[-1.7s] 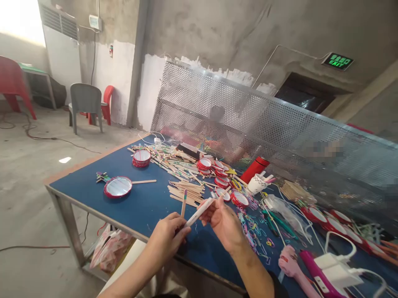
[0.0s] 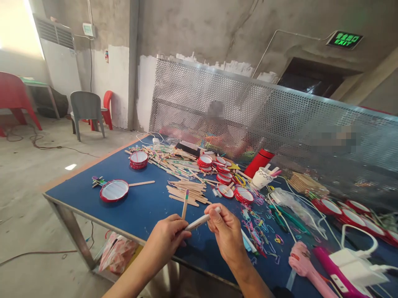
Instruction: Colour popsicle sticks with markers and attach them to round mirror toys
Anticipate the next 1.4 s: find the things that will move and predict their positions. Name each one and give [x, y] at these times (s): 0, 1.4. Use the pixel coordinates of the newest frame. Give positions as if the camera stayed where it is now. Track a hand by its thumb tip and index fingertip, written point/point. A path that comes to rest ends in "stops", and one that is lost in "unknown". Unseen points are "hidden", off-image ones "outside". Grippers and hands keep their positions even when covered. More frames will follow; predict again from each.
right hand: [211, 207]/[205, 215] [221, 199]/[213, 203]

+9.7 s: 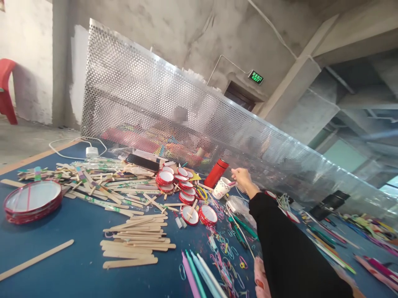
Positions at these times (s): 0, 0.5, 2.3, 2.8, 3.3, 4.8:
white marker with green end: [212, 276] [212, 276] hidden hidden hidden [222, 297]
right hand: [228, 169]/[231, 168] [231, 170]/[232, 173] [200, 276]/[200, 282] [197, 286]/[202, 297] unknown

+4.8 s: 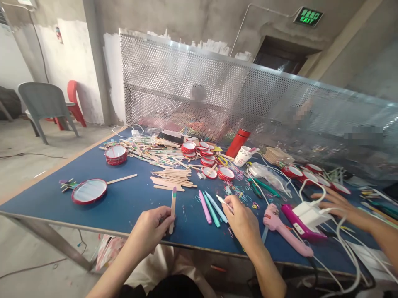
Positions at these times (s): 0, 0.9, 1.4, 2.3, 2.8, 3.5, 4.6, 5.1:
light blue marker: [216, 207] [215, 202] [231, 213] [194, 228] stops
white marker with green end: [226, 205] [222, 209] [218, 212] stops
right hand: [225, 203]/[224, 204] [218, 206]/[216, 201] [224, 209]/[228, 203] [190, 217]/[185, 221] [192, 214]/[186, 218] stops

